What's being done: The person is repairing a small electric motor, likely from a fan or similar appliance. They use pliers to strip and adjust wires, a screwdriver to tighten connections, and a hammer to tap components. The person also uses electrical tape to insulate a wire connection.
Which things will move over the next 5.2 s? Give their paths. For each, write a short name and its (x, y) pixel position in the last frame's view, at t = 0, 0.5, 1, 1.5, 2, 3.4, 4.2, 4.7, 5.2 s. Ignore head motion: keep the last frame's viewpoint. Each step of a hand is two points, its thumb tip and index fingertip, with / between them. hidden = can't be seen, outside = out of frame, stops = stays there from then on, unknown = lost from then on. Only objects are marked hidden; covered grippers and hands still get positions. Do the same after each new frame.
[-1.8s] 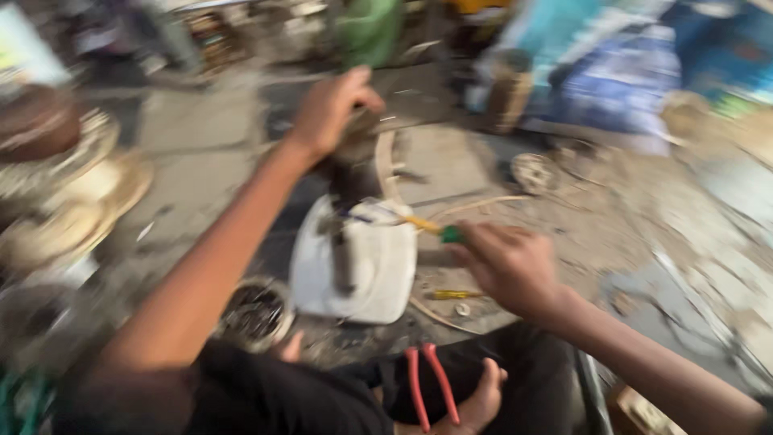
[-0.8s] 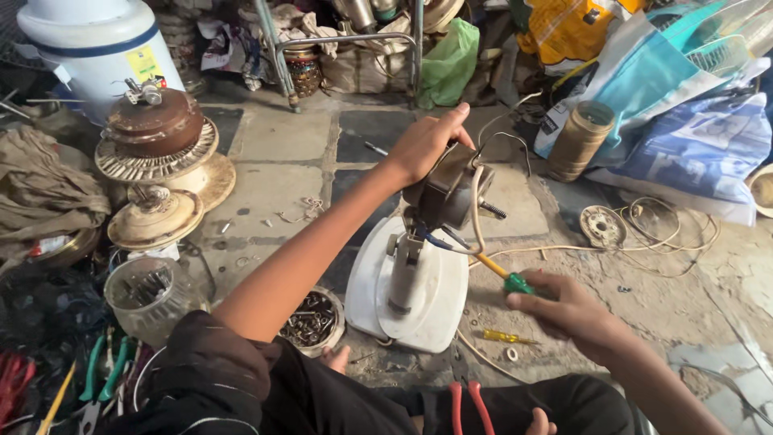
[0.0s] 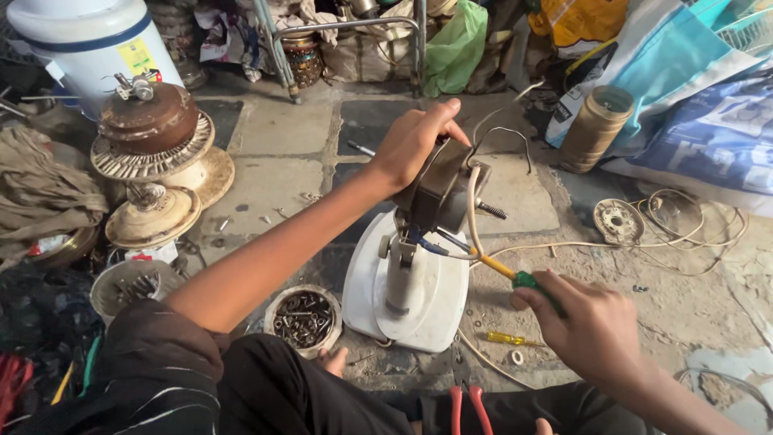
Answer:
green-handled screwdriver with yellow shaft: (515, 277) (503, 301) (559, 222) (549, 202) (555, 201) (551, 171) (555, 201) (557, 200) (555, 214)
table fan motor on white stand: (444, 191) (441, 194) (433, 183) (434, 184) (433, 187) (433, 175) (435, 190) stops
left hand: (449, 102)/(462, 145) (438, 104)/(455, 145) (427, 119)/(430, 137) (435, 136)/(437, 139) (435, 135)/(436, 141) (434, 135)/(457, 145) (444, 140)/(465, 154) (437, 123)/(449, 129) (435, 121)/(453, 127)
right hand: (521, 293)/(529, 288) (531, 293)/(520, 332) (572, 249)/(576, 213) (563, 228)/(563, 190) (575, 228)/(571, 189) (580, 192)/(553, 159) (570, 217)/(560, 203) (569, 218)/(573, 184) (575, 206)/(551, 234)

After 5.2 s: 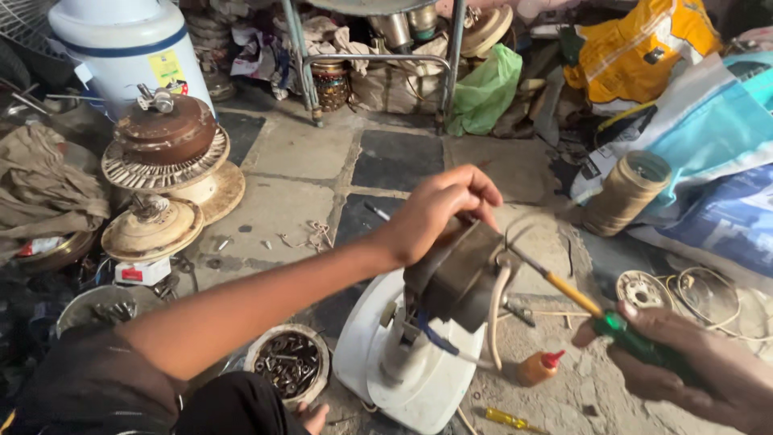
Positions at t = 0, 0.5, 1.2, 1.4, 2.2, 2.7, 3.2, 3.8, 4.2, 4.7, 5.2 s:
green-handled screwdriver with yellow shaft: (600, 315) (650, 306) (637, 295) (650, 318) outside outside outside stops
table fan motor on white stand: (459, 273) (472, 266) (462, 271) (460, 271) (471, 265) (466, 261) (475, 248) (483, 256) (488, 257) (480, 256) (484, 262)
left hand: (470, 193)/(491, 200) (476, 206)/(468, 216) (472, 211)/(460, 217) (472, 208)/(464, 215) (471, 209)/(469, 209) (471, 213)/(469, 208) (346, 318)/(348, 304) (398, 202)/(403, 188) (386, 192)/(401, 192) (379, 187)/(394, 197) (376, 199)/(388, 188)
right hand: (628, 312)/(591, 335) (642, 318)/(663, 285) (634, 318)/(624, 299) (640, 295)/(622, 322) outside outside outside/(597, 428) outside outside (562, 419)/(576, 408) (476, 310)/(540, 217)

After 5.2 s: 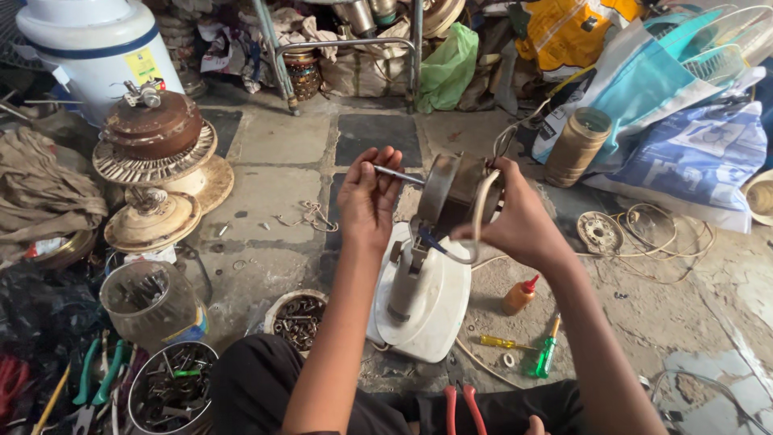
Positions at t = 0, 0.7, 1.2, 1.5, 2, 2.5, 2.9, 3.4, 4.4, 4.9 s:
table fan motor on white stand: (458, 197) (461, 197) (458, 196) (461, 196) (460, 198) (456, 193) (458, 196) (462, 202) (478, 196) (477, 196)
left hand: (365, 164)/(374, 153) (364, 161)/(372, 155) (367, 161)/(373, 155) (367, 163)/(374, 158) (365, 163)/(363, 176) (382, 171)/(384, 164) (381, 171)/(385, 168) (390, 171)/(393, 167) (402, 168)/(404, 165) (403, 169)/(404, 166)
right hand: (456, 235)/(496, 159) (455, 222)/(493, 163) (453, 223)/(494, 164) (455, 225)/(496, 165) (450, 225)/(490, 165) (446, 227)/(490, 163) (448, 229)/(493, 163) (453, 228)/(496, 169) (481, 240)/(516, 182) (482, 239)/(510, 185)

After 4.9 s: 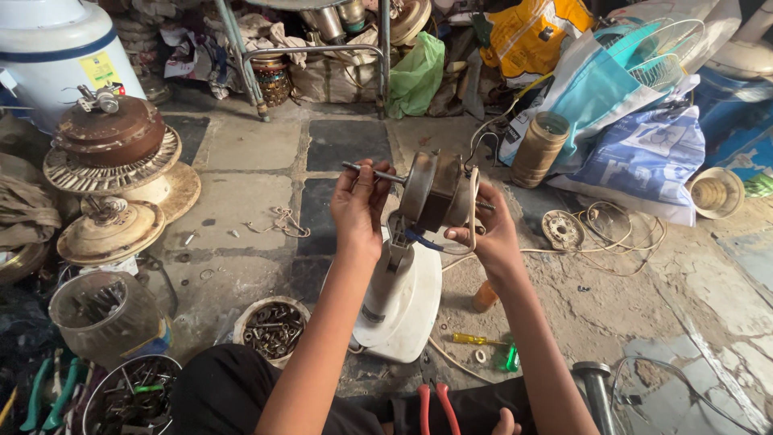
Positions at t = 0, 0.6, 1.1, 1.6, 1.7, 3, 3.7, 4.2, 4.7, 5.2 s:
table fan motor on white stand: (438, 193) (441, 190) (445, 190) (440, 187) (438, 187) (446, 193) (442, 200) outside stops
left hand: (366, 169)/(367, 166) (365, 170)/(368, 166) (367, 179)/(369, 175) (383, 197)/(376, 184) (386, 198)/(377, 183) (349, 171)/(352, 170) (357, 161)/(360, 177) (325, 306)/(332, 320) outside outside
right hand: (445, 235)/(470, 183) (447, 231)/(465, 187) (454, 221)/(462, 191) (464, 206)/(457, 199) (463, 206)/(456, 198) (471, 357)/(477, 341) (489, 366)/(494, 356) (481, 396)/(490, 385) (414, 381)/(415, 368) outside

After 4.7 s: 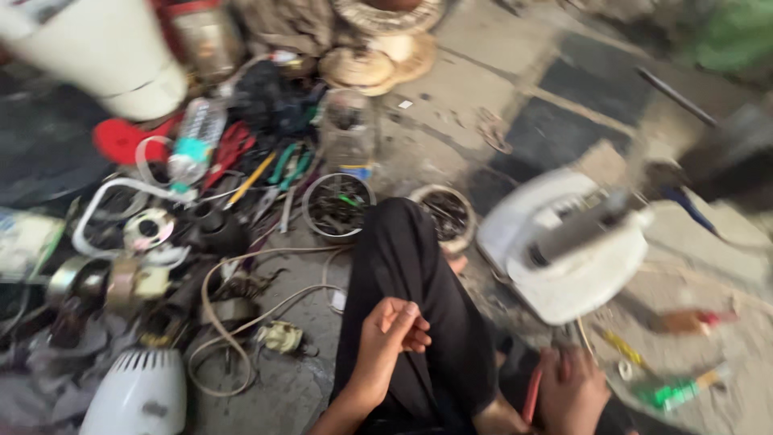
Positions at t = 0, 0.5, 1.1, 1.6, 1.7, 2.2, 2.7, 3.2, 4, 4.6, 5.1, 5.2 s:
cream plastic gearbox with black capacitor and wires: (280, 337) (280, 337) (280, 337) (277, 350) (276, 352) (273, 365) (348, 339) (514, 370) (537, 369) (590, 389) (619, 395) (622, 395)
left hand: (410, 308)/(414, 318) (314, 305)/(330, 306) (207, 314)/(216, 316) (314, 333)/(303, 320) (300, 332)/(296, 324) (269, 354)/(262, 337) (328, 342)/(304, 308) (473, 334)/(486, 314) (534, 323)/(549, 322) (581, 358)/(584, 361) (593, 366)/(605, 364) (605, 360)/(617, 360)
right hand: (550, 354)/(558, 344) (377, 350)/(369, 332) (332, 401)/(335, 399) (357, 403)/(357, 408) (355, 407)/(354, 410) (341, 416)/(341, 416) (383, 355)/(376, 313) (495, 380)/(518, 356) (505, 387)/(521, 355) (629, 394)/(638, 370) (641, 376)/(652, 363) (645, 372)/(660, 361)

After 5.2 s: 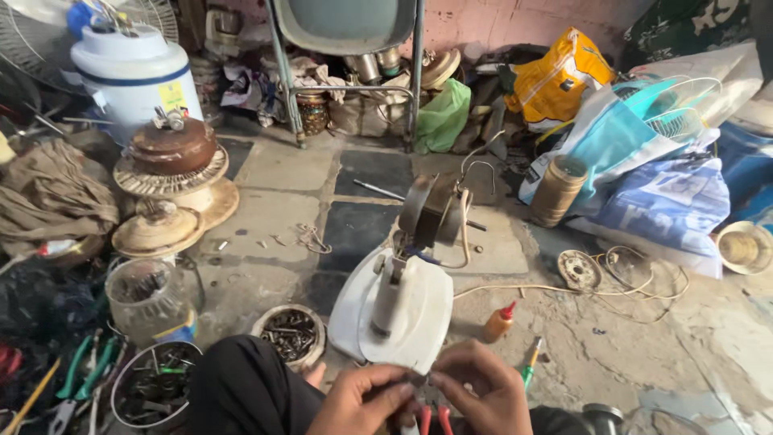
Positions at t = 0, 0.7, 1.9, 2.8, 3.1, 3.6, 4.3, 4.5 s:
cream plastic gearbox with black capacitor and wires: (405, 421) (447, 310) (458, 315) (451, 324) (457, 324) (467, 325) (481, 316) (457, 324)
left hand: (409, 393)/(421, 385) (469, 251)/(470, 249) (492, 262)/(499, 252) (488, 256)/(496, 254) (484, 272)/(491, 267) (490, 267)/(498, 270) (479, 249)/(484, 250) (487, 250)/(493, 250)
right hand: (438, 383)/(442, 368) (501, 196)/(498, 194) (501, 270)/(502, 260) (500, 261)/(510, 244) (512, 257)/(512, 256) (488, 288)/(496, 285) (544, 293)/(549, 296) (515, 284)/(502, 282)

